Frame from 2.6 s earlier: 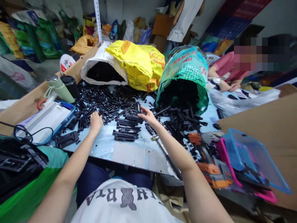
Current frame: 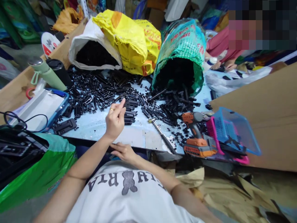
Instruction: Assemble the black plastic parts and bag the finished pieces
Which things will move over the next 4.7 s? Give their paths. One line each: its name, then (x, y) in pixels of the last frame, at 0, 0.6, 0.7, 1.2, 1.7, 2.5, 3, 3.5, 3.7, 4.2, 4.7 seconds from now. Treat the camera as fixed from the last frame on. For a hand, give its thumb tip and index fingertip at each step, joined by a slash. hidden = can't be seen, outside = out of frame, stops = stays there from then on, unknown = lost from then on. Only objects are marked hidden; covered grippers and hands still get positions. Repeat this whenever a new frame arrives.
flat black plastic base: (113, 149) (137, 127) (137, 124) (133, 123) (132, 120) (125, 131) (126, 129) (126, 133) (126, 133) (126, 133) (136, 131)
narrow black plastic arm: hidden hidden hidden hidden hidden (159, 95) (141, 114) (136, 137) (135, 136) (134, 133) (141, 137)
left hand: (119, 111)/(119, 101) (132, 128)/(133, 123) (131, 127)/(132, 123) (129, 123)/(130, 113) (126, 118)/(128, 108) (124, 133)/(126, 125) (128, 133)/(128, 130) (135, 142)/(133, 131) (133, 140)/(132, 129) (132, 136)/(130, 129) (152, 116)/(154, 115)
right hand: (122, 140)/(118, 134) (134, 127)/(131, 120) (135, 126)/(132, 117) (134, 122)/(133, 110) (133, 122)/(134, 106) (150, 102)/(148, 98) (147, 115)/(147, 113) (138, 140)/(140, 138) (138, 139)/(140, 136) (138, 135)/(139, 132) (144, 139)/(145, 136)

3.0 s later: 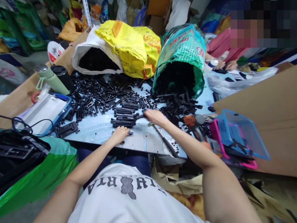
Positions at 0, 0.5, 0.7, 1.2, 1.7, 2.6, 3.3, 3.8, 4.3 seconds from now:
flat black plastic base: (125, 132) (125, 136) (125, 136) (125, 135) (136, 134) (136, 134) (132, 135) (130, 134) (135, 137)
narrow black plastic arm: (141, 116) (136, 140) (135, 139) (134, 136) (141, 140) hidden (141, 140) (139, 140) (143, 140)
left hand: (128, 135)/(129, 133) (135, 145)/(133, 134) (133, 142)/(132, 132) (132, 139)/(130, 132) (152, 118)/(154, 118) (173, 130)/(174, 131) (121, 131)/(120, 127) (123, 136)/(124, 131) (135, 136)/(130, 134)
right hand: (146, 118)/(146, 116) (138, 143)/(140, 140) (138, 142)/(140, 139) (138, 137)/(139, 135) (144, 142)/(146, 139) (176, 136)/(176, 134) (142, 135)/(142, 135) (140, 137)/(139, 133) (142, 142)/(150, 139)

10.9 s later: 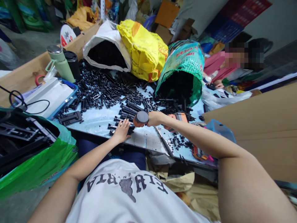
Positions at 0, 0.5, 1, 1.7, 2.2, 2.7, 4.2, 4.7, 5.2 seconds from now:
orange and gray cordless drill: (158, 120) (152, 128) (170, 137) (190, 148) stops
green sack of finished pieces: (33, 152) (33, 152) (33, 152) (33, 152) (33, 152) (33, 152) (10, 165) (9, 162) (24, 157)
bunch of assembled black plastic pieces: (126, 119) (126, 119) (126, 119) (126, 119) (127, 123) (127, 125) hidden hidden hidden
left hand: (132, 136)/(131, 123) (130, 135)/(131, 124) (132, 135)/(132, 123) (114, 131)/(113, 128) (126, 134)/(125, 138) (129, 127)/(126, 124) outside outside unknown
right hand: (149, 126)/(148, 124) (144, 133)/(143, 130) unknown

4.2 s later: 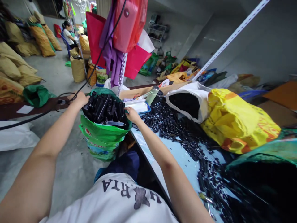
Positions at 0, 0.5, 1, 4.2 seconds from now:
green sack of finished pieces: (105, 123) (106, 121) (107, 124) (99, 120)
left hand: (91, 98)/(81, 96) (87, 103)/(76, 98) (79, 93)/(70, 83) unknown
right hand: (128, 114)/(124, 110) (129, 121)/(132, 123) (127, 127)/(127, 128) (125, 105)/(124, 107)

